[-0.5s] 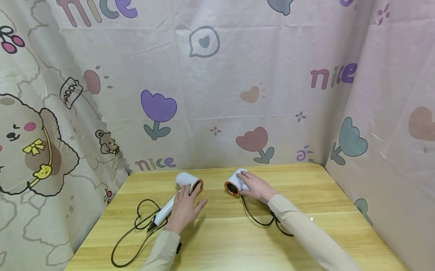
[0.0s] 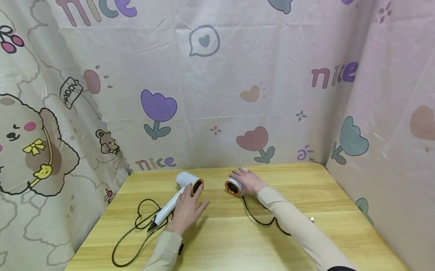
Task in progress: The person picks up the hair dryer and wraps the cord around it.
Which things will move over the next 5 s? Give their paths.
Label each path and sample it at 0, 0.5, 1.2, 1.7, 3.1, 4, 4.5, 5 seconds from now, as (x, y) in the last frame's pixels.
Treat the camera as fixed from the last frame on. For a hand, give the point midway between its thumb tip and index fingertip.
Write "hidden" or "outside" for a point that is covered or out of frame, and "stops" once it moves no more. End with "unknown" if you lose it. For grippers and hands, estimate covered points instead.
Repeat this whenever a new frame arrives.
white hair dryer with black cord: (242, 186) (253, 186) (268, 189) (273, 192) (276, 172) (285, 155) (276, 165) (270, 172)
left hand: (200, 194) (198, 196) (200, 196) (205, 197) (234, 183) (227, 194) (229, 171) (237, 176)
right hand: (231, 187) (241, 181) (262, 175) (271, 183) (284, 164) (298, 147) (288, 155) (279, 161)

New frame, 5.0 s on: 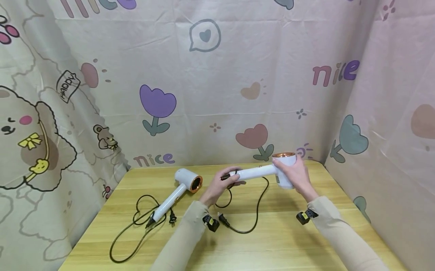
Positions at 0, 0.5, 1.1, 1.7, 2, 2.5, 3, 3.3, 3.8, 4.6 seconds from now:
white hair dryer with black cord: (270, 170) (269, 170) (269, 169) (274, 162) (273, 168) (275, 170) (276, 165) (277, 165) (275, 169) (277, 175)
left hand: (237, 173) (231, 169) (229, 171) (232, 175) (230, 172) (231, 170) (237, 179) (238, 182) (236, 178) (233, 166)
right hand: (279, 159) (277, 166) (279, 166) (285, 158) (283, 163) (286, 168) (288, 164) (287, 163) (284, 164) (286, 169)

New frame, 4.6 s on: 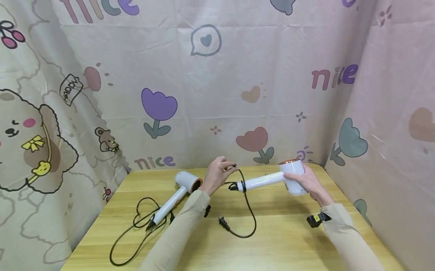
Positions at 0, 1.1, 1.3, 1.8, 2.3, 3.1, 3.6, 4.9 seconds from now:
white hair dryer with black cord: (277, 178) (283, 168) (282, 168) (284, 165) (279, 169) (277, 176) (279, 175) (282, 165)
left hand: (234, 168) (231, 176) (235, 179) (242, 182) (238, 178) (234, 167) (227, 161) (244, 177)
right hand: (286, 171) (293, 167) (294, 166) (295, 163) (289, 165) (287, 168) (288, 167) (295, 159)

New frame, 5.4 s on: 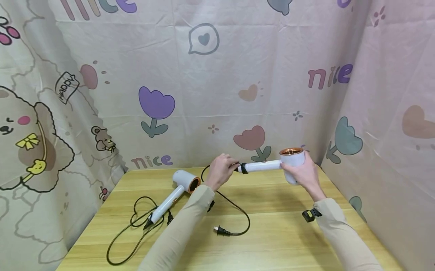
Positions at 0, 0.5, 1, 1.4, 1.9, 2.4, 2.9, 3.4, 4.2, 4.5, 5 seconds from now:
white hair dryer with black cord: (277, 165) (277, 165) (278, 170) (282, 169) (283, 161) (284, 158) (278, 160) (276, 176) (282, 179) (285, 176) (284, 161)
left hand: (236, 165) (232, 157) (232, 156) (231, 161) (237, 169) (239, 165) (236, 157) (229, 149) (228, 157) (226, 165) (235, 176)
right hand: (288, 158) (286, 158) (287, 163) (290, 167) (293, 162) (296, 154) (288, 154) (286, 167) (289, 175) (293, 173) (294, 163)

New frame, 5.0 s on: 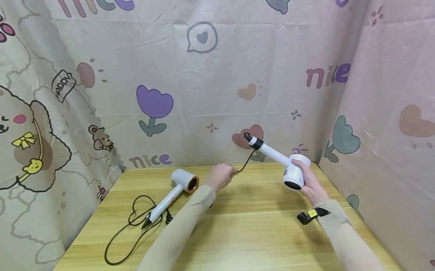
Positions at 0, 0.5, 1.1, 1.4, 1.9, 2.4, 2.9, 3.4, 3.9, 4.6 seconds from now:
white hair dryer with black cord: (283, 160) (283, 163) (274, 173) (273, 174) (274, 181) (279, 176) (279, 164) (279, 163) (277, 168) (275, 176)
left hand: (234, 175) (241, 178) (237, 168) (234, 162) (223, 160) (225, 165) (232, 179) (244, 181) (241, 170) (229, 156)
right hand: (293, 162) (293, 163) (284, 165) (281, 167) (281, 174) (287, 172) (288, 164) (291, 161) (287, 163) (283, 169)

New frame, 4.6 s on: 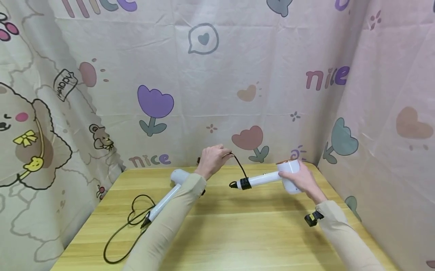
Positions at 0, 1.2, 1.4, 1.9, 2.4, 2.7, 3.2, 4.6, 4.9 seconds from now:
white hair dryer with black cord: (275, 177) (274, 185) (276, 182) (279, 167) (280, 163) (282, 165) (279, 167) (270, 179) (269, 179)
left hand: (229, 157) (219, 161) (220, 166) (230, 180) (242, 187) (244, 186) (247, 177) (229, 169) (228, 171)
right hand: (282, 170) (280, 177) (283, 175) (290, 167) (290, 165) (291, 165) (289, 163) (278, 170) (278, 170)

